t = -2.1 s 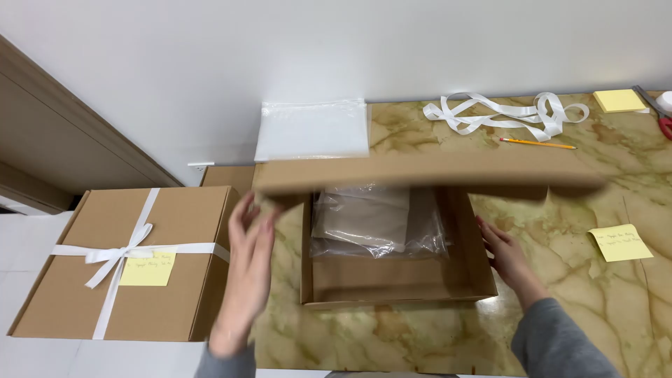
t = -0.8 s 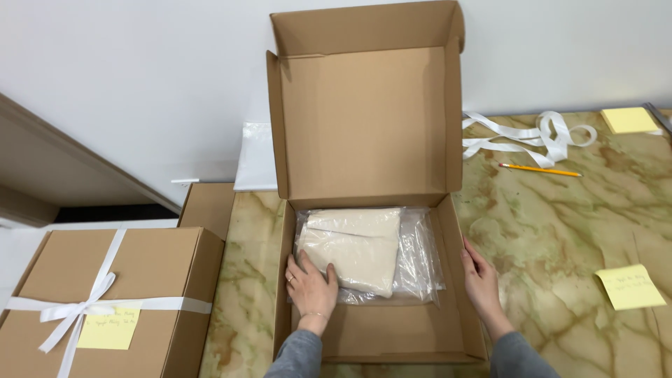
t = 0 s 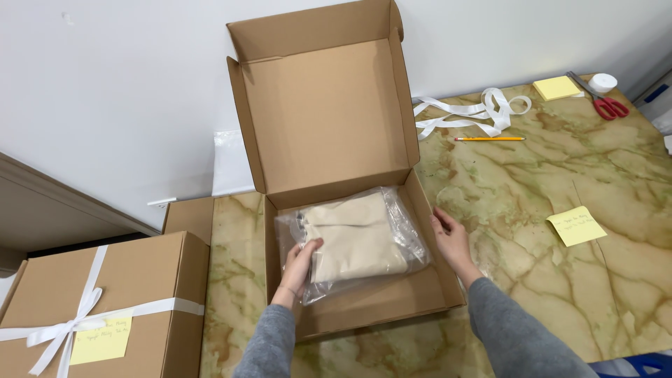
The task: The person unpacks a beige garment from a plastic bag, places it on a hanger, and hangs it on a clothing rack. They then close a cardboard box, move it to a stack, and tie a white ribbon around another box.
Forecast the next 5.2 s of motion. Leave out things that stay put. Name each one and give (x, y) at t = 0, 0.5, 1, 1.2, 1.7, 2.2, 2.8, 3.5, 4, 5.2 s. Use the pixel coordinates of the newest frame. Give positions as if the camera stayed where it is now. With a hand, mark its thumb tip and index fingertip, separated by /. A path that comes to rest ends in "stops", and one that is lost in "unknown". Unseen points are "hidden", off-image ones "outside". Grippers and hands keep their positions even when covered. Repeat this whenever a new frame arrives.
clear plastic zip bag: (355, 242) (442, 218) (589, 255) (559, 262) (524, 240) (514, 242) (557, 228) (528, 240) (521, 225) (523, 222)
beige garment: (355, 237) (468, 218) (596, 223) (567, 236) (598, 193) (662, 148) (662, 148) (577, 184) (555, 179) (538, 194)
yellow sticky note with handwriting: (576, 226) (576, 226) (576, 226) (576, 226) (579, 223) (613, 210) (656, 203) stops
left hand: (328, 236)/(318, 241) (407, 281)/(404, 269) (484, 236)/(473, 239) (468, 234)/(467, 236) (499, 241)/(499, 223) (549, 264)/(532, 226) (580, 250)/(563, 238) (442, 194)/(438, 199) (444, 184)/(437, 189) (448, 188)/(442, 196)
right hand: (432, 217)/(435, 205) (512, 222)/(470, 218) outside/(620, 209) (582, 236)/(582, 218) (590, 223)/(601, 214) (624, 208)/(650, 205) (590, 188)/(583, 188) (567, 166)/(573, 164) (553, 158)/(557, 147) (556, 157)/(568, 148)

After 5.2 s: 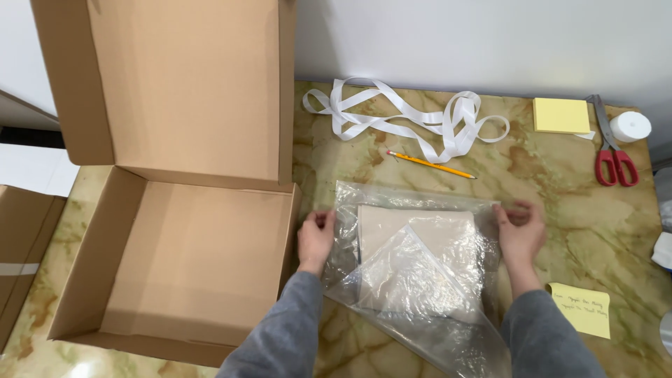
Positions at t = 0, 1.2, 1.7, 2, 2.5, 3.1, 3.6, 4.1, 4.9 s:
clear plastic zip bag: (415, 273) (413, 302) (406, 309) stops
left hand: (333, 211)/(330, 216) (355, 352)/(341, 313) (353, 361)/(330, 323) (360, 357)/(340, 319) (354, 332)/(333, 297) outside outside outside outside
right hand: (494, 207)/(514, 202) (354, 248)/(351, 220) (337, 207)/(339, 179) (370, 238)/(378, 204) (490, 285)/(503, 258) outside outside outside outside

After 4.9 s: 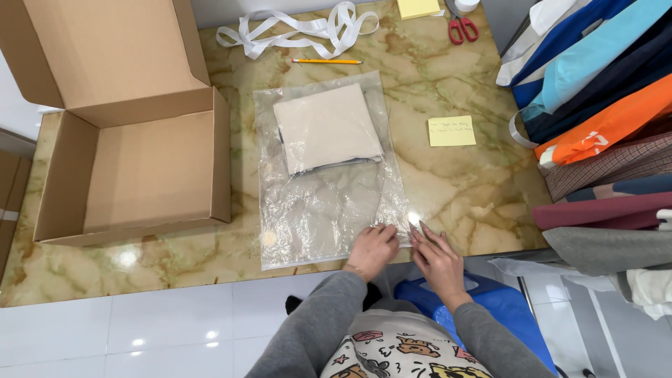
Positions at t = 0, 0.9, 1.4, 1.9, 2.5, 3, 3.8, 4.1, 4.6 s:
clear plastic zip bag: (331, 170) (331, 168) (331, 169) (323, 165) (308, 162) (334, 170) (324, 166) (328, 161) (328, 161)
beige garment: (328, 129) (328, 129) (328, 129) (328, 129) (328, 129) (327, 126) (339, 279) (345, 312) (362, 279)
left hand: (399, 245)/(394, 243) (266, 266)/(259, 263) (325, 268)/(320, 245) (313, 242)/(311, 237) (299, 205)/(297, 205) (306, 113)/(309, 94) (303, 135)/(312, 96) (308, 129)/(327, 115) (344, 220)/(354, 218)
right hand: (414, 245)/(413, 245) (417, 245)/(416, 245) (415, 246)/(415, 242) (359, 249)/(354, 240) (315, 160)/(325, 159) (323, 144)/(322, 152) (344, 313)/(347, 307) (363, 344)/(369, 339) (378, 282)/(413, 293)

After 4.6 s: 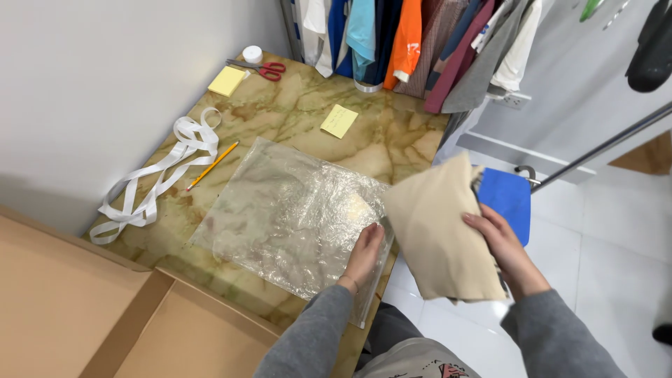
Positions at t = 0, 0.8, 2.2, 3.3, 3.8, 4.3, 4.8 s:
beige garment: (443, 231) (317, 222) (303, 223) stops
left hand: (383, 225)/(377, 223) (298, 244)/(282, 249) (223, 224)/(203, 221) (356, 326)/(345, 315) (347, 319)/(345, 317) (345, 320)/(346, 321) (338, 325)/(340, 325)
right hand: (460, 212)/(470, 202) (333, 190)/(332, 184) (261, 160)/(248, 153) (373, 298)/(353, 291) (353, 317)/(348, 315) (352, 315)/(357, 311) (363, 289)/(365, 286)

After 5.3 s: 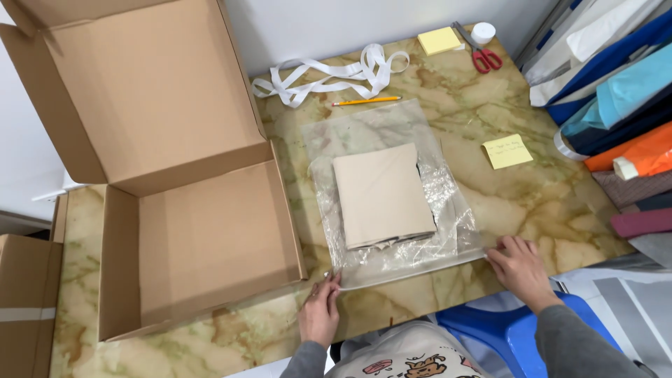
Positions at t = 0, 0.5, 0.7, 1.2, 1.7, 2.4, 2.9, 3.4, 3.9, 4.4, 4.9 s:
clear plastic zip bag: (388, 194) (455, 174) stops
beige garment: (383, 196) (384, 195) (381, 200) (436, 204) (595, 352) outside outside outside outside outside outside
left hand: (333, 294)/(338, 294) (368, 227)/(355, 233) (355, 209)/(333, 209) (393, 205)/(380, 200) (543, 303)/(543, 292) outside outside outside outside outside outside
right hand: (489, 256)/(490, 255) (419, 187)/(427, 181) (401, 180)/(415, 182) (477, 189)/(478, 181) outside outside outside outside outside outside outside

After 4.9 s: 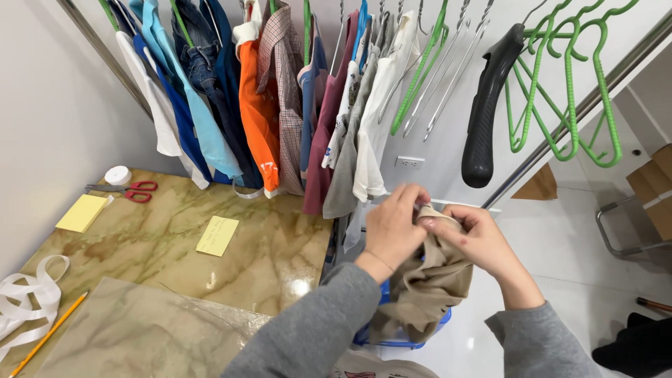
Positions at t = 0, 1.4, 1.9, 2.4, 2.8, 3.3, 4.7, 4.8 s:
beige garment: (430, 275) (357, 242) (358, 221) (365, 218) (366, 226) (371, 255) (416, 258) (404, 254)
silver wire hanger: (404, 68) (419, 61) (420, 56) (437, 47) (428, 74) (478, 269) (551, 318) (572, 279)
left hand: (426, 220)/(426, 202) (363, 175)/(375, 154) (344, 162)/(356, 140) (360, 166)/(372, 146) (365, 173)/(379, 153) (366, 208)/(381, 190) (459, 201)/(448, 199) (458, 181)/(442, 182)
right hand: (429, 226)/(438, 236) (407, 61)/(416, 44) (417, 74)/(427, 71) (435, 57)/(441, 61) (422, 90)/(435, 93) (502, 309)/(475, 285) (588, 289)/(486, 282) (483, 296)/(447, 279)

